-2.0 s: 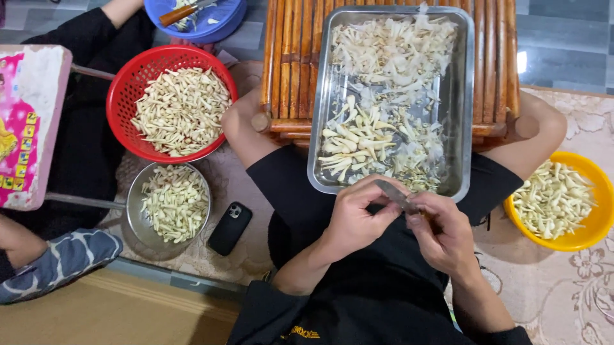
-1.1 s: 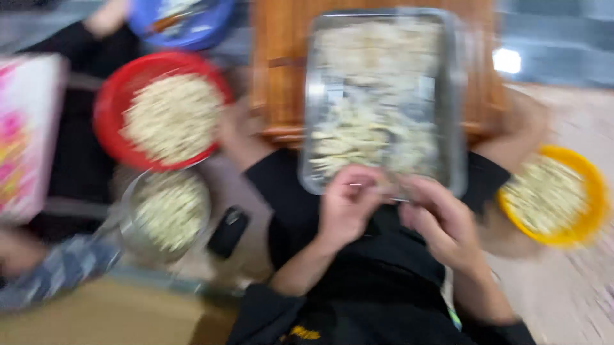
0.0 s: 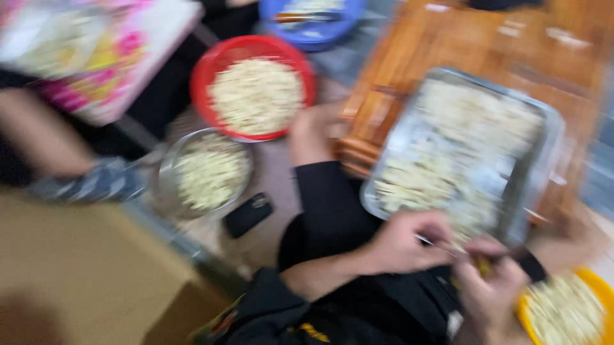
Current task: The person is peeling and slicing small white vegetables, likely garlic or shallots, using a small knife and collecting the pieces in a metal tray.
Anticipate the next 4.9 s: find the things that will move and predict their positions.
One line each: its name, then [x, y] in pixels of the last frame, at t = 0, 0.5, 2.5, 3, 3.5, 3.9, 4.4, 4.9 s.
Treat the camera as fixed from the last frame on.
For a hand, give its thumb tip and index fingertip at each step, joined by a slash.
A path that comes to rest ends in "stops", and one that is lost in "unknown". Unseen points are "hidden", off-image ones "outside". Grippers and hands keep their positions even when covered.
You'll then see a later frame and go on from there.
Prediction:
yellow-handled knife: [477, 264] [528, 252] [540, 267] [528, 270] [537, 273] [528, 279] stops
small white shallot bulb: [455, 249] [479, 248] [506, 253] [508, 265] [517, 264] [499, 258] [495, 259] [494, 263]
left hand: [453, 254]/[449, 246] [476, 249]/[472, 244] unknown
right hand: [464, 257]/[471, 252] [474, 250]/[481, 245] [504, 255]/[507, 249] [511, 273]/[511, 264] [519, 276]/[519, 265] [503, 267]/[512, 262] [499, 266]/[507, 260] [496, 264]/[501, 259]

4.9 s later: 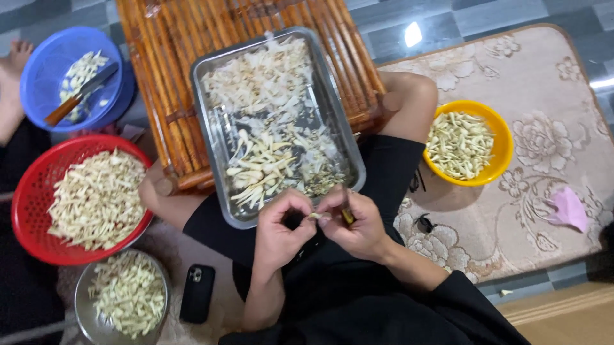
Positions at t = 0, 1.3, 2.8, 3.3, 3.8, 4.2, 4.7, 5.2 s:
yellow-handled knife: [346, 211] [352, 204] [345, 205] [366, 194] [368, 194] [375, 193] [363, 197] [354, 190]
small white shallot bulb: [318, 217] [318, 207] [312, 211] [338, 199] [340, 196] [340, 195] [327, 205] [328, 203]
right hand: [319, 217]/[318, 210] [317, 212]/[314, 200] [320, 210]/[311, 205] [341, 196]/[335, 193] [346, 197]/[338, 194] [344, 201]/[341, 190] [341, 203]/[329, 197] [340, 199]/[331, 195]

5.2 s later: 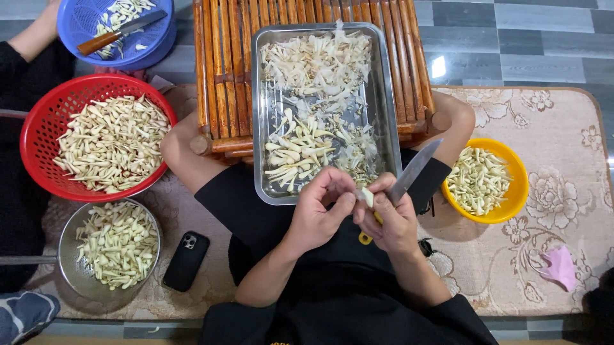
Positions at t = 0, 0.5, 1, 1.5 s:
right hand: [380, 195]/[372, 190] [360, 206]/[367, 194] [373, 197]/[363, 195] [372, 193]/[368, 187]

